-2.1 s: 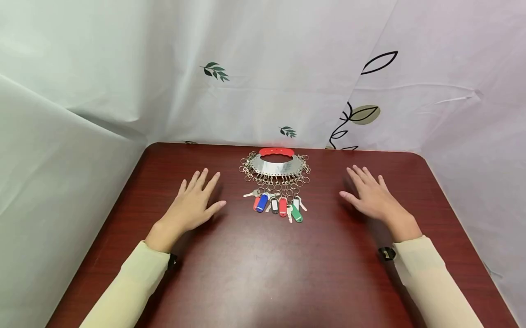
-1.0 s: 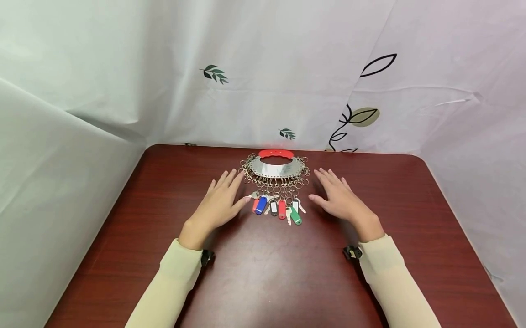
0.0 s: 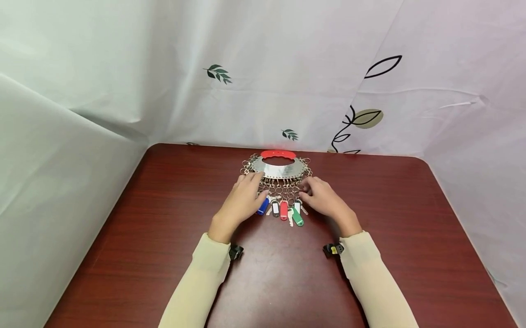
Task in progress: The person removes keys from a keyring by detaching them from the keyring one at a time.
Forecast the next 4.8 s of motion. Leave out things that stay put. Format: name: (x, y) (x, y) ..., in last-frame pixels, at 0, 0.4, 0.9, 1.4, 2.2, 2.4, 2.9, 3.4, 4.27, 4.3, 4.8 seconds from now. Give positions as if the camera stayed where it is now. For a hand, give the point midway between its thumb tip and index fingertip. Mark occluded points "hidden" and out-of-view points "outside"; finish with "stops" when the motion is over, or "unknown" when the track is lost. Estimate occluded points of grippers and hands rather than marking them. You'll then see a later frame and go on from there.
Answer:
left hand: (262, 182) (269, 189) (283, 195) (288, 199) (290, 202) (289, 200) (287, 189) stops

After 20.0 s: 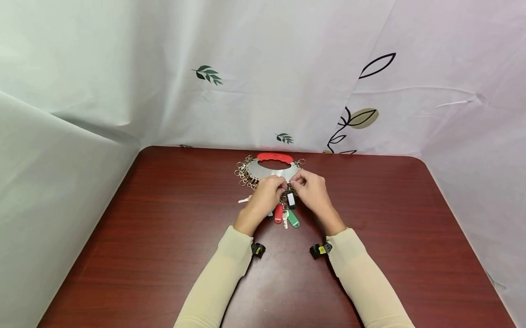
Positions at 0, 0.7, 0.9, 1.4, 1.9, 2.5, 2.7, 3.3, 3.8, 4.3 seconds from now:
key with black and white tag: (291, 198) (301, 184) (304, 182) (316, 179) (339, 173) (371, 161) (375, 163) (352, 167) hidden hidden
left hand: (281, 190) (283, 194) (282, 195) (273, 187) (255, 192) (245, 199) (243, 201) (242, 205) (244, 209) (247, 206)
right hand: (289, 182) (302, 171) (307, 170) (319, 165) (342, 160) (378, 148) (385, 152) (357, 162) (341, 166) (324, 167)

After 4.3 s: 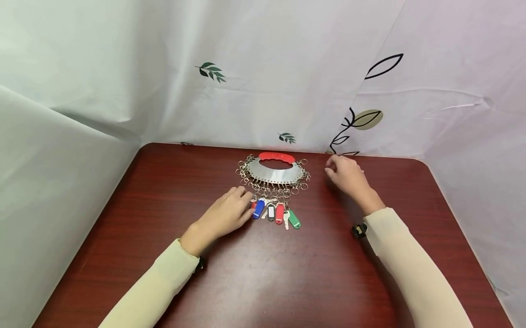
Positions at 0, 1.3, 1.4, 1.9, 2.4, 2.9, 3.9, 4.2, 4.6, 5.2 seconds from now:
key with green tag: (293, 220) (293, 220) (295, 218) (296, 215) (293, 211) (291, 208) stops
left hand: (247, 206) (264, 202) (266, 201) (272, 199) (277, 199) (278, 194) (275, 187) (278, 186) (278, 187) (280, 191)
right hand: (326, 168) (289, 205) (290, 205) (288, 201) (286, 196) (284, 193) stops

